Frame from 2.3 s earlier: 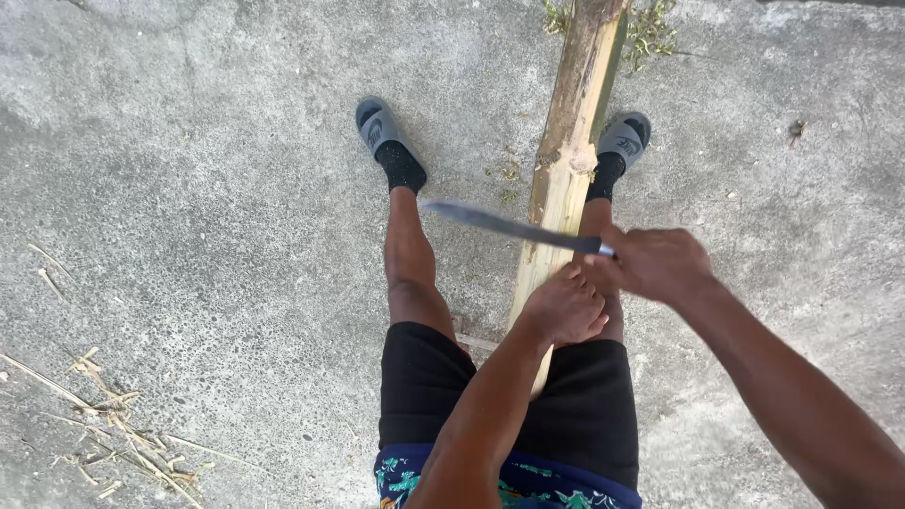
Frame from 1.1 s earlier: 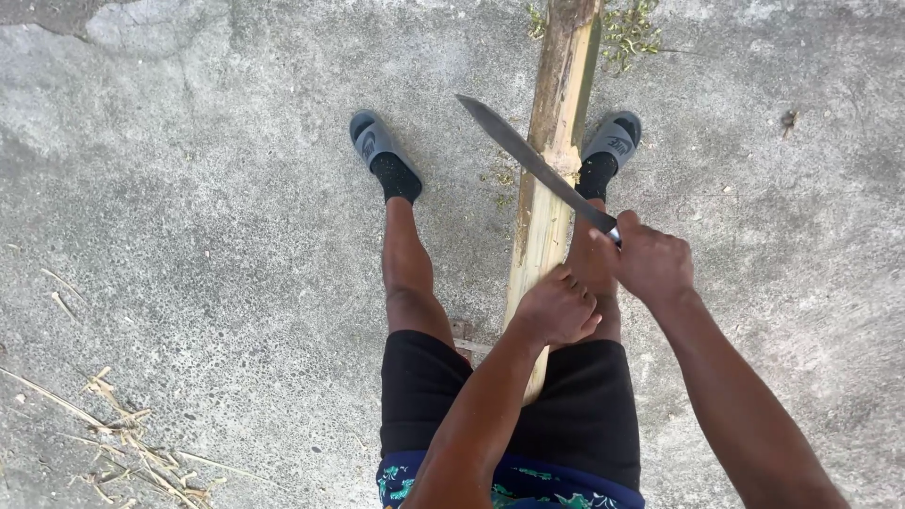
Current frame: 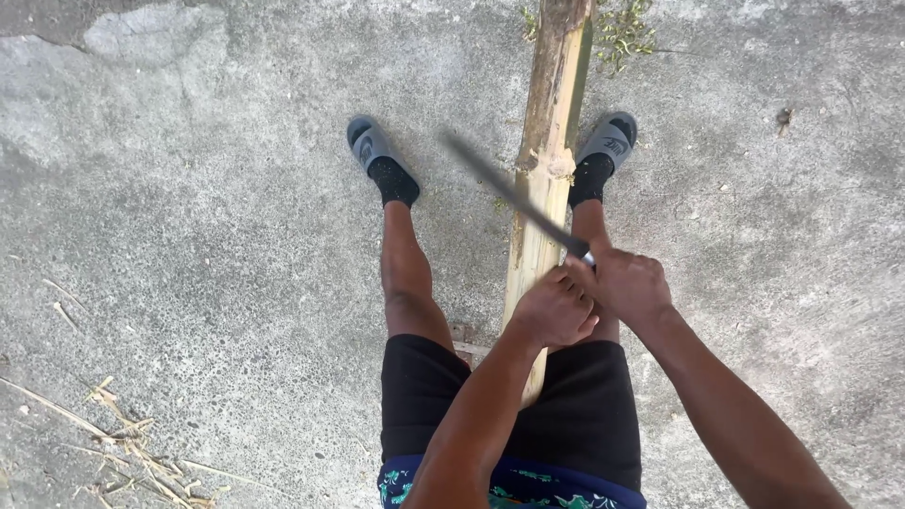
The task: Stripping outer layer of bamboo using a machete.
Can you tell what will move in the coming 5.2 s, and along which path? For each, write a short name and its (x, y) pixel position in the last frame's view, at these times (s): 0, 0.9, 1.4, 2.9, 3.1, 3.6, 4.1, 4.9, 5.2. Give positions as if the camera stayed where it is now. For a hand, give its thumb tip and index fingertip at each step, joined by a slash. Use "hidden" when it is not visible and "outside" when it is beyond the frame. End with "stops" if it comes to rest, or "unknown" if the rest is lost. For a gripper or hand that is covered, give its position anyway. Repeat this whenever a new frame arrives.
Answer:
machete: (526, 206) (547, 169) (533, 201) (537, 118) (520, 142) (542, 82) (535, 127) (503, 168) (519, 137)
right hand: (570, 264)/(602, 259) (589, 241)/(622, 246) (582, 256)/(618, 253) (594, 150)/(622, 164) (582, 165)/(608, 169) (602, 128)/(622, 151) (596, 159)/(625, 177) (569, 196)/(594, 201) (581, 183)/(604, 204)

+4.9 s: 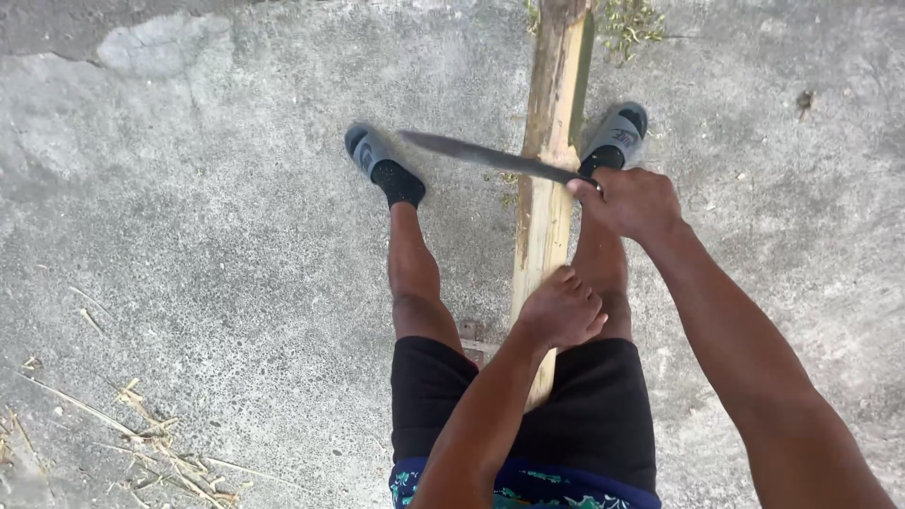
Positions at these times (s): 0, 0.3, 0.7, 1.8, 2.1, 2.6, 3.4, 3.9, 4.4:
machete: (506, 161) (522, 130) (513, 205) (550, 210) (542, 205) (553, 194) (536, 211) (556, 207) (557, 203)
partly stripped bamboo pole: (547, 198) (547, 199) (547, 201) (552, 218) stops
left hand: (603, 319)/(579, 307) (604, 317)/(580, 306) (601, 323)/(590, 312) (525, 279)/(511, 285) (526, 287)/(516, 293) stops
right hand: (574, 187)/(601, 190) (586, 173)/(612, 193) (585, 258)/(603, 239) (580, 280)/(594, 284) (578, 284)/(594, 281) (587, 276)/(598, 278) (580, 283)/(589, 279) (590, 280)/(601, 282) (593, 278)/(603, 280)

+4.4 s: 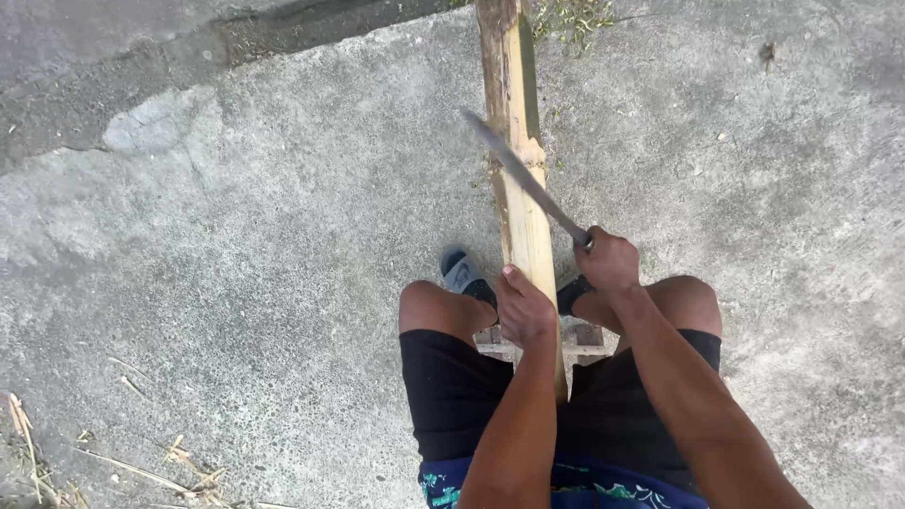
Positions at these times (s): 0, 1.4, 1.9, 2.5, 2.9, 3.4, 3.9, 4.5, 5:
machete: (526, 181) (498, 238) (511, 211) (511, 210) (510, 203) (511, 216) (535, 175) (515, 193) (534, 184)
partly stripped bamboo pole: (520, 195) (520, 200) (523, 192) (517, 184) (516, 177) (524, 189) stops
left hand: (505, 268)/(509, 271) (506, 268)/(515, 276) (511, 264)/(516, 275) (511, 265)/(509, 267) (513, 267)/(511, 271) (519, 255)/(516, 265) stops
right hand: (579, 244)/(589, 243) (572, 274)/(575, 263) (570, 261)/(581, 255) (573, 258)/(584, 247) (572, 254)/(584, 248) (574, 267)/(592, 261) (578, 242)/(590, 241) (565, 249)/(577, 243) (573, 250)/(586, 253)

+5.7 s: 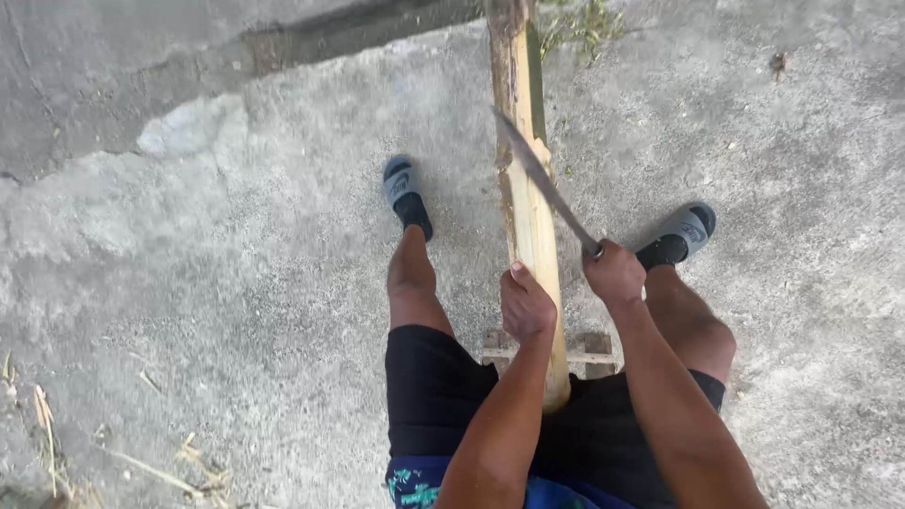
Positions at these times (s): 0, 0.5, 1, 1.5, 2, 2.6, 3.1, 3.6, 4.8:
machete: (544, 184) (529, 214) (516, 164) (538, 172) (509, 236) (508, 247) (525, 234) (545, 203) (515, 237)
right hand: (584, 249)/(598, 254) (580, 249)/(590, 248) (571, 210)/(582, 218) (590, 211)/(600, 214) (571, 265)/(584, 268) (573, 282)/(587, 283) (573, 287)/(584, 282) (577, 265)/(589, 273) (573, 279)/(583, 272)

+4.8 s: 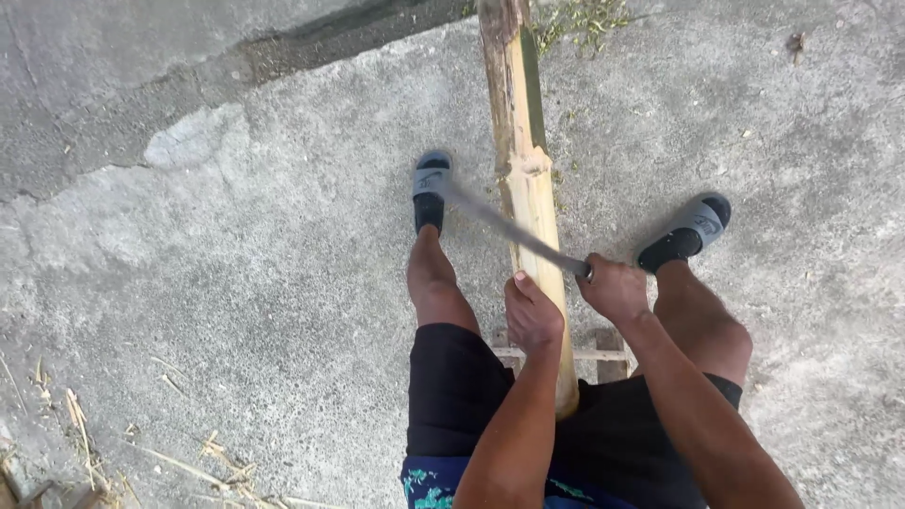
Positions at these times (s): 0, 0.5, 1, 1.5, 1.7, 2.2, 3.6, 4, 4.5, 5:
machete: (518, 233) (556, 177) (549, 202) (539, 226) (512, 234) (543, 210) (535, 209) (541, 220) (506, 257) (550, 202)
right hand: (579, 275)/(589, 268) (589, 253)/(601, 257) (587, 268)/(596, 271) (583, 274)/(591, 273) (573, 269)/(583, 270) (580, 272)/(592, 273) (580, 258)/(591, 260) (582, 257)/(592, 265) (570, 260)/(585, 267) (594, 256)/(604, 261)

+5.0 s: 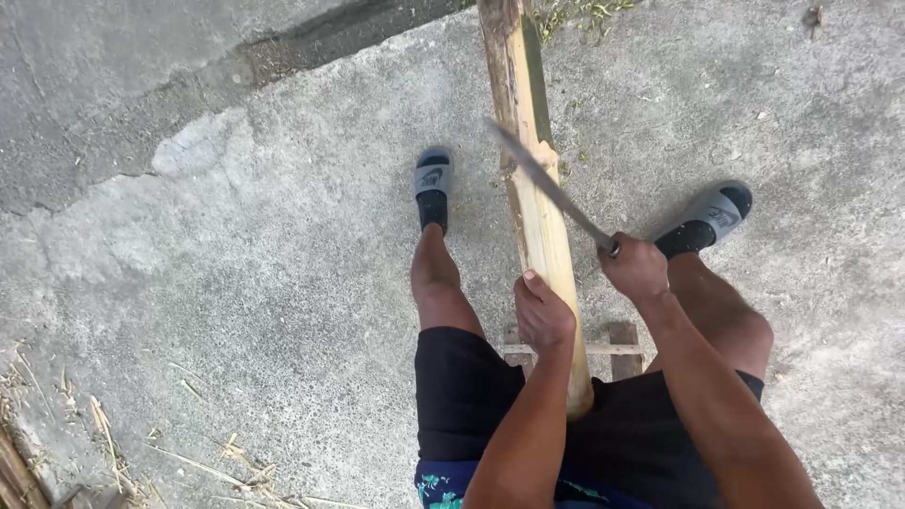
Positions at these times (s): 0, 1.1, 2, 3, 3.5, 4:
machete: (554, 192) (561, 165) (534, 69) (529, 91) (531, 92) (512, 27)
partly stripped bamboo pole: (536, 201) (534, 202) (514, 206) stops
left hand: (527, 270)/(530, 276) (522, 272)/(528, 278) (485, 82)/(448, 88) (502, 95)/(462, 92) (493, 95)/(453, 105) (482, 23)/(458, 23)
right hand: (601, 246)/(611, 251) (574, 252)/(584, 245) (537, 77)/(566, 73) (530, 100)/(559, 112) (532, 100)/(555, 109) (520, 40)/(526, 31)

